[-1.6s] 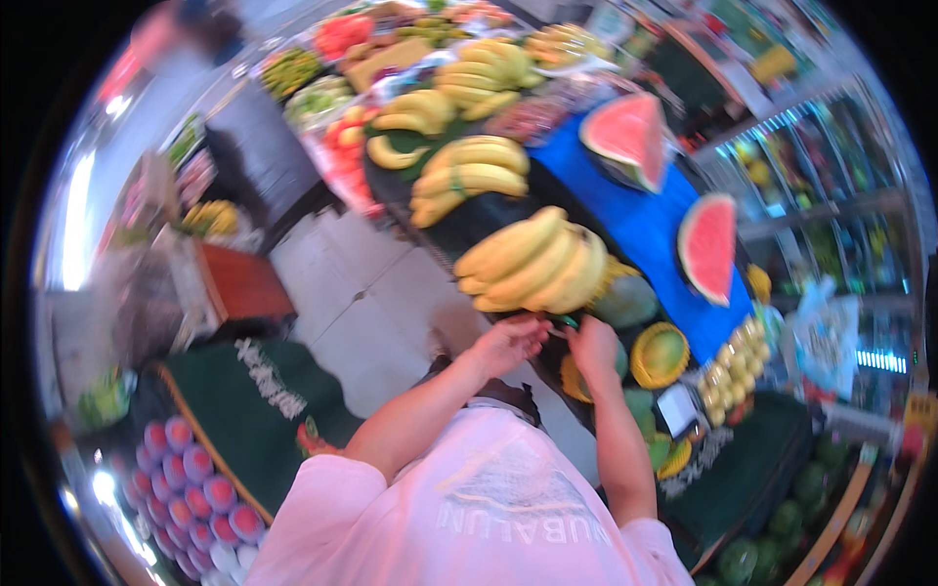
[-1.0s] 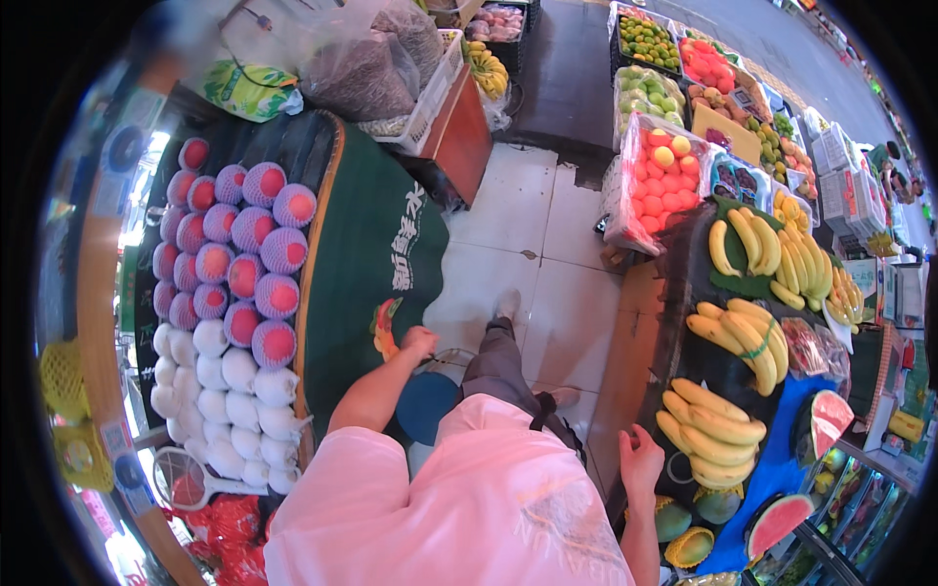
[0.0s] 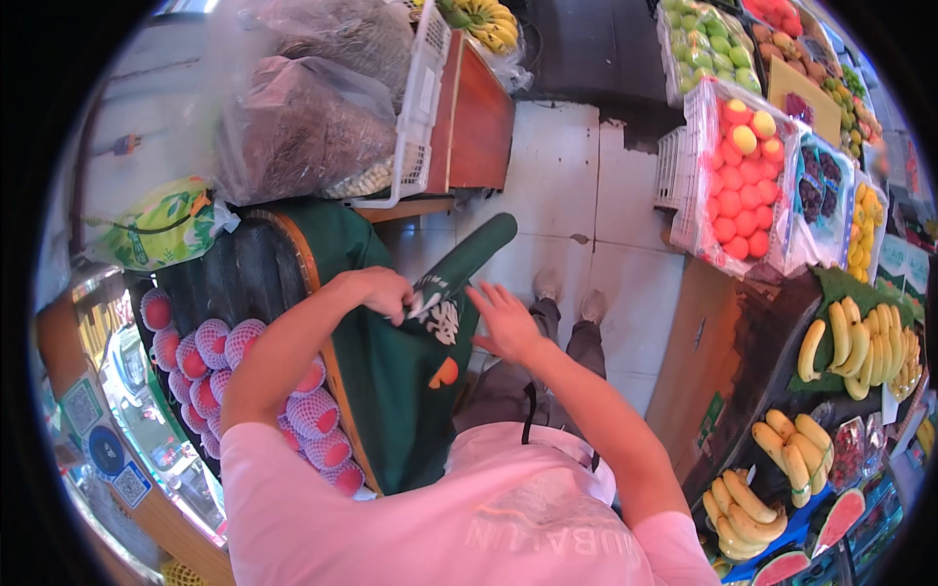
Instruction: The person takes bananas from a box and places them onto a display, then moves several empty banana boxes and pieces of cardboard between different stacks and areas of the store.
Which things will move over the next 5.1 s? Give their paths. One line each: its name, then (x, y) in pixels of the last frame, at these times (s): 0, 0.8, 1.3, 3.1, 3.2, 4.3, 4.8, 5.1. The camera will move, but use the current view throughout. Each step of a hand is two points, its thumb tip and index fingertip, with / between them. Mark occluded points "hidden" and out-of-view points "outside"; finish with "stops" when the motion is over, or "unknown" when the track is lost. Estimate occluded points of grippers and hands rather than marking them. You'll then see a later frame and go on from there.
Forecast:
dark green printed cloth: (403, 344) (406, 398) (414, 360) hidden hidden hidden hidden hidden
left hand: (398, 317)/(395, 314) (409, 421)/(399, 415) (428, 380)/(426, 377) (573, 155)/(568, 146) (575, 142)/(570, 134) outside unknown
right hand: (479, 336)/(474, 289) (389, 456)/(382, 461) (451, 415)/(452, 405) (705, 161)/(701, 158) (705, 144)/(700, 142) unknown

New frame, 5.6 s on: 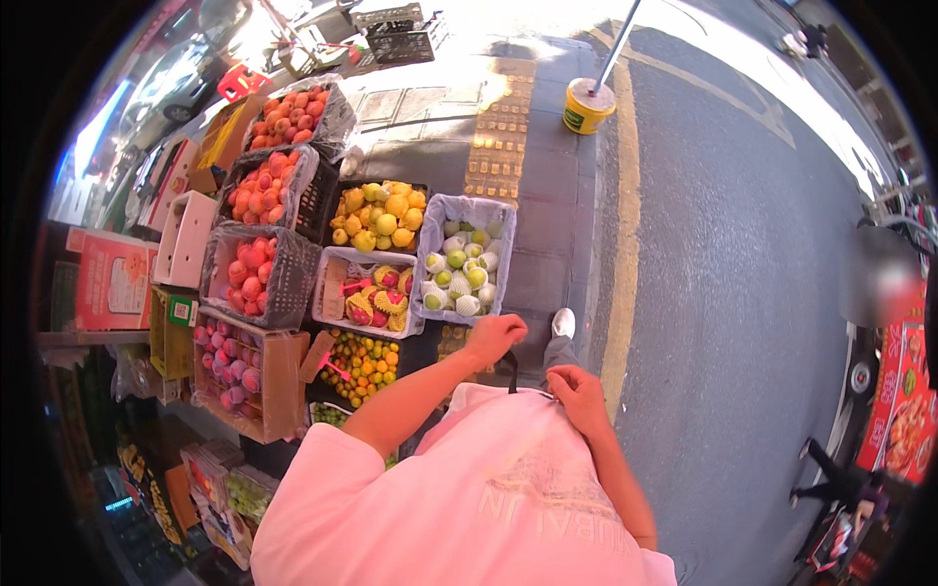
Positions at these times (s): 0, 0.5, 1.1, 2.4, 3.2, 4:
left hand: (519, 335)/(514, 335) (439, 298)/(435, 307) (419, 51)/(420, 55) (282, 94)/(287, 91) (186, 132)/(189, 134) (192, 128)/(196, 129)
right hand: (551, 373)/(548, 371) (541, 82)/(541, 89) outside/(426, 2) (216, 52)/(219, 54) (138, 162)/(141, 164) (135, 175)/(141, 174)

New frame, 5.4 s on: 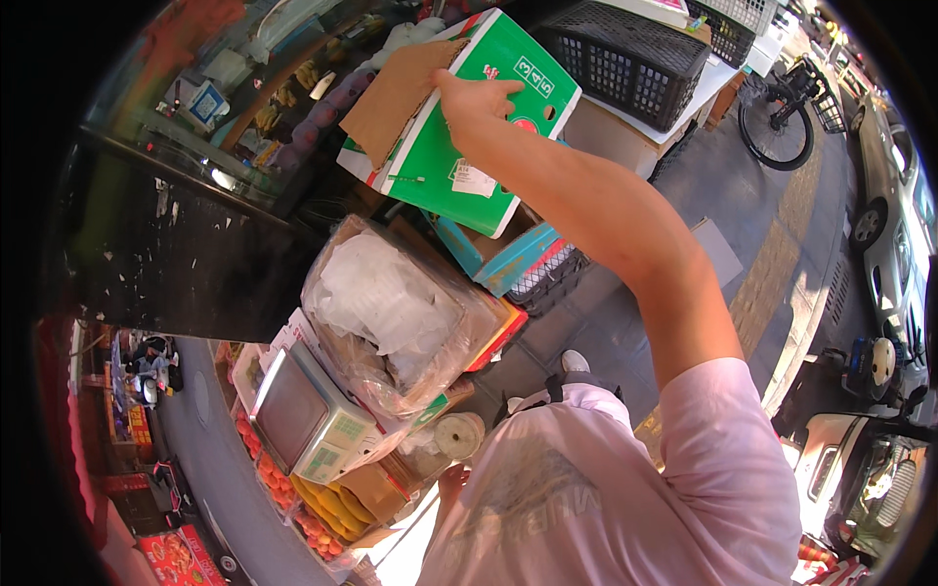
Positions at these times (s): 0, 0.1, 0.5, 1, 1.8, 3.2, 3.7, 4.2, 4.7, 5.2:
green and white banana box with cardboard sheet cover: (462, 120) (461, 127) (473, 148) (459, 155) (465, 146) stops
brown cardboard box with plastic liner: (399, 315) (399, 315) (399, 315) (399, 315) (399, 315) (412, 308) (632, 370) (698, 22) (620, 8) (620, 8)
left hand: (460, 464)/(464, 463) (465, 468)/(469, 466) (497, 483)/(502, 484) (536, 514)/(541, 512) (591, 559)/(597, 559) (467, 512)/(471, 509) (455, 473)/(458, 477) (483, 444)/(486, 448) (460, 486)/(464, 485) (385, 491)/(393, 491)
right hand: (433, 83)/(524, 96) (452, 84)/(533, 101) (526, 142)/(536, 164) (517, 130)/(517, 144) (513, 373)/(521, 365) (472, 349)/(475, 343) (754, 380)/(749, 382) (790, 118)/(770, 111) (436, 228)/(429, 228) (404, 387)/(414, 392)

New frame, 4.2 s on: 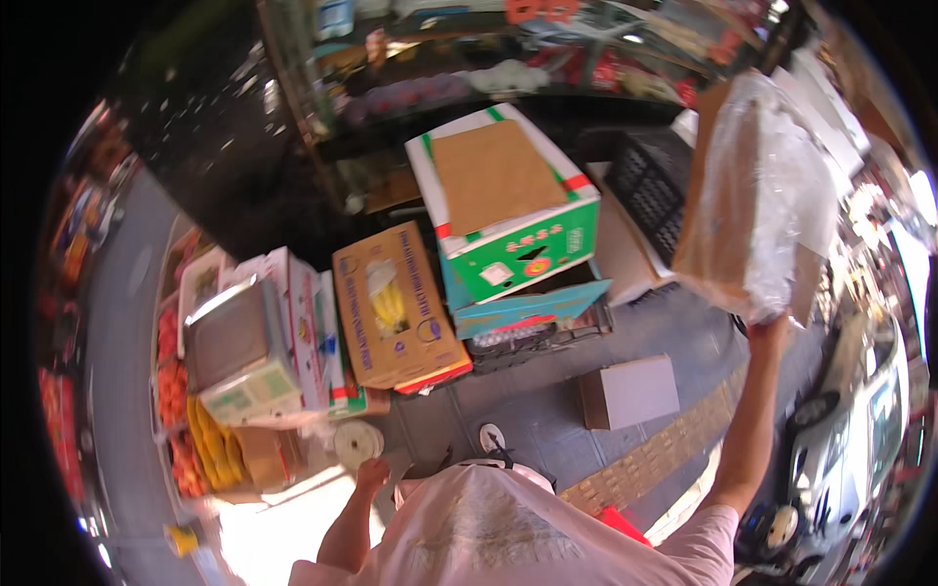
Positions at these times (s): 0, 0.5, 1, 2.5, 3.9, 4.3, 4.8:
brown cardboard box with plastic liner: (755, 198) (703, 157) stops
digital scale with steel tray: (239, 349) (239, 349) (239, 349) (247, 346) (201, 364) (192, 365) (189, 364)
white Premium Bananas box: (290, 330) (290, 330) (290, 330) (290, 330) (290, 330) (290, 330) (313, 349)
left hand: (386, 462)/(388, 467) (348, 490)/(352, 491) (273, 460)/(280, 464) (225, 387)/(228, 380) (382, 524)/(392, 521) (336, 499)/(346, 498) (275, 412)/(286, 412)
right hand: (785, 304)/(772, 292) (469, 254)/(459, 250) (344, 374)/(351, 383) (306, 313)/(304, 324) (221, 336)/(223, 343) (221, 333)/(230, 345) (320, 356)/(313, 334)

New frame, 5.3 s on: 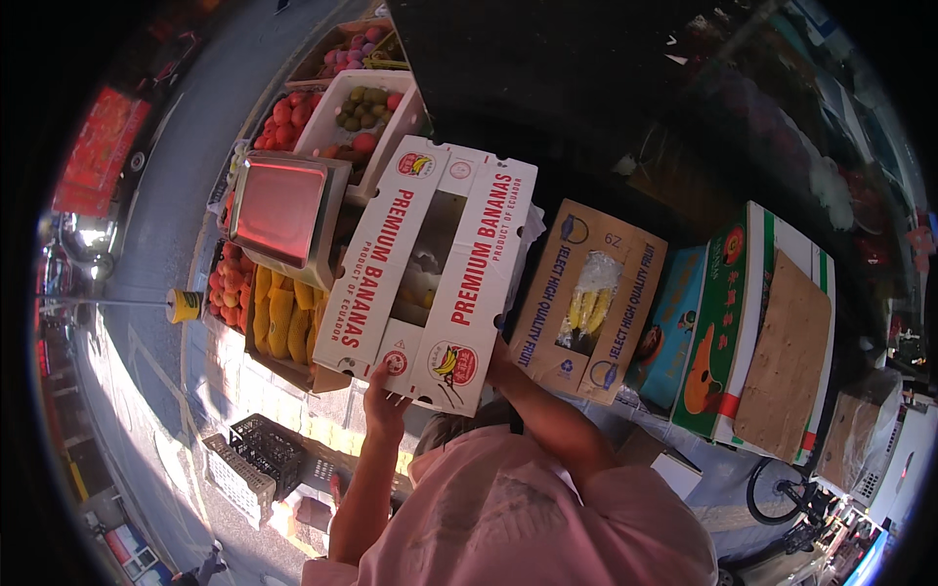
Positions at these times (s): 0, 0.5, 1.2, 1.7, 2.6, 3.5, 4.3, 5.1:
white Premium Bananas box: (429, 271) (412, 322) (610, 297) (552, 280) stops
green and white banana box lid with open slot: hidden hidden (455, 273) (455, 273) (451, 266) (421, 220) (642, 321) (635, 303)
creased brown cardboard piece: hidden hidden (458, 259) (458, 259) (458, 259) (458, 259) (467, 246) (381, 194)
left hand: (380, 367)/(392, 360) (370, 454)/(378, 426) (572, 389)/(572, 381) (440, 377)/(450, 380) (431, 333)/(434, 326) (345, 403)/(359, 377) (461, 310)/(454, 302) (327, 233)/(328, 230)
right hand: (490, 321)/(463, 318) (492, 359)/(460, 355) (663, 383)/(649, 377) (503, 352)/(502, 332) (501, 229)/(508, 184) (497, 141)/(507, 42) (745, 226)/(732, 160) (735, 224)/(728, 158)

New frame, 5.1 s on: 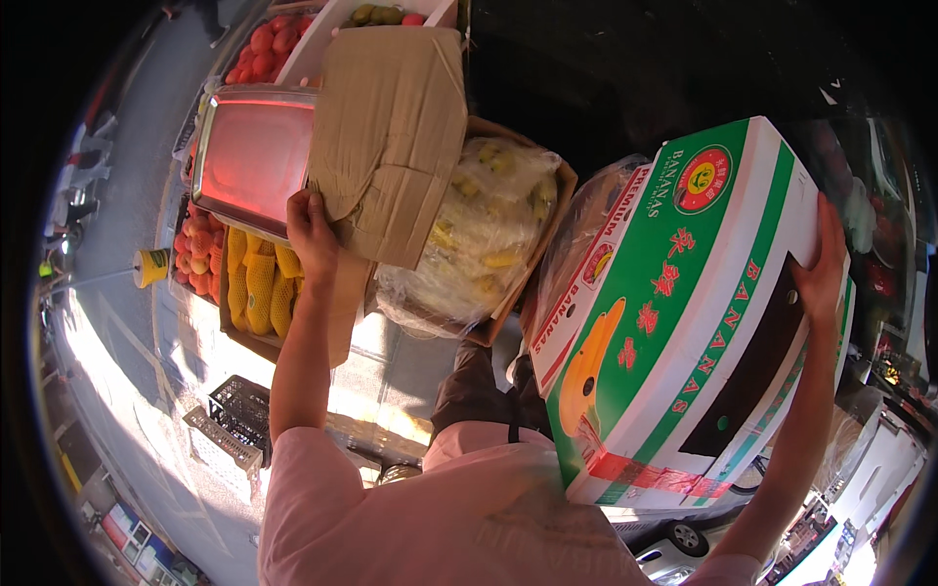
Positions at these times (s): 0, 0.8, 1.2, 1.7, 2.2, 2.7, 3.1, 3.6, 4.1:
green and white banana box with cardboard sheet cover: (791, 351) (791, 351) (791, 351) (791, 351) (791, 351) (787, 356) (791, 364) (802, 366) (663, 318)
green and white banana box lid with open slot: (696, 315) (700, 310) (704, 312) (722, 347) (778, 428) (769, 428) (704, 399) (531, 375) (197, 423)
creased brown cardboard piece: (388, 144) (485, 206) (501, 301) (470, 204) (695, 427) hidden hidden hidden hidden
left hand: (313, 196)/(315, 191) (428, 217)/(430, 218) (443, 286)/(444, 284) (439, 262)/(432, 246) (667, 465)/(689, 446) (682, 435)/(658, 447) (538, 452)/(495, 472) (327, 480)/(315, 471) (167, 566)/(173, 537)
right hand: (804, 255)/(823, 195) (800, 252)/(822, 196) (800, 251)/(821, 194) (783, 239)/(815, 193) (794, 457)/(809, 451) (762, 437)/(752, 425) (779, 449)/(770, 437) (776, 492)/(781, 459) (722, 470)/(698, 476)

